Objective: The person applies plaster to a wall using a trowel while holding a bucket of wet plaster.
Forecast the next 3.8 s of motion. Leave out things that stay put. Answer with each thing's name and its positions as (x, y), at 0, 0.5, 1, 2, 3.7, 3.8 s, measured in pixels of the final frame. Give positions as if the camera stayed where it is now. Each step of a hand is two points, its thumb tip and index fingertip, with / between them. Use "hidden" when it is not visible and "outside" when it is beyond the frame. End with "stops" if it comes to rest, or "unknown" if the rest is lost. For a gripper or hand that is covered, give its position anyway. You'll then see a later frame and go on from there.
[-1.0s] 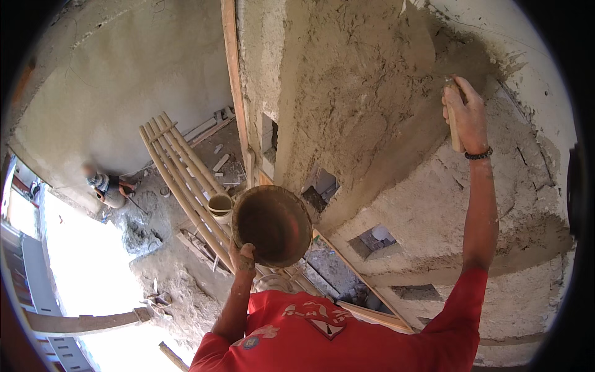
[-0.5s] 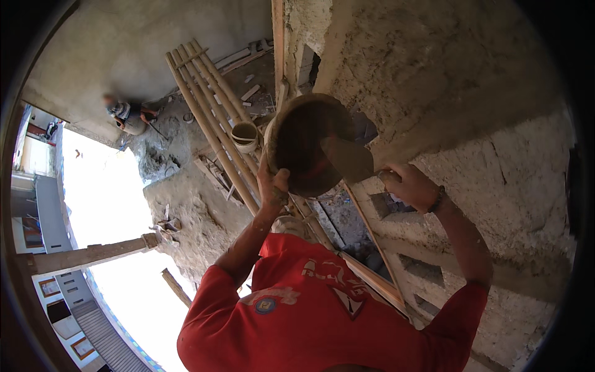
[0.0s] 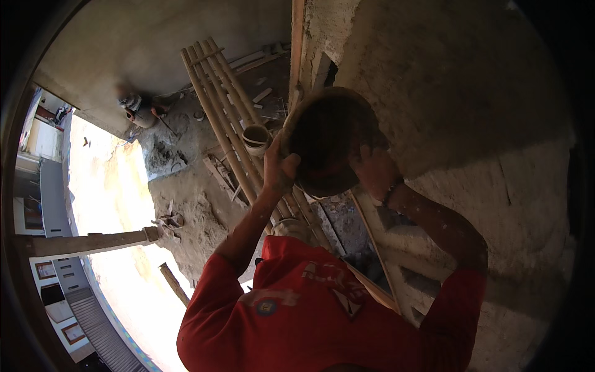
dark plaster bucket: (333, 141) (336, 143) (326, 136) (291, 124) (264, 169) (260, 170)
wooden-handled trowel: (358, 141) (352, 135) (326, 157) (326, 140) (297, 129) (296, 128)
left hand: (299, 156)/(295, 127) (312, 152)/(309, 119) (299, 144)/(297, 119) (273, 139)/(264, 125) (249, 168)/(247, 162) (250, 170)/(247, 164)
right hand: (363, 166)/(360, 157) (364, 159)/(365, 155) (346, 170)/(341, 171) (357, 165)/(356, 146) (358, 151)/(346, 116) (369, 149)/(356, 112)

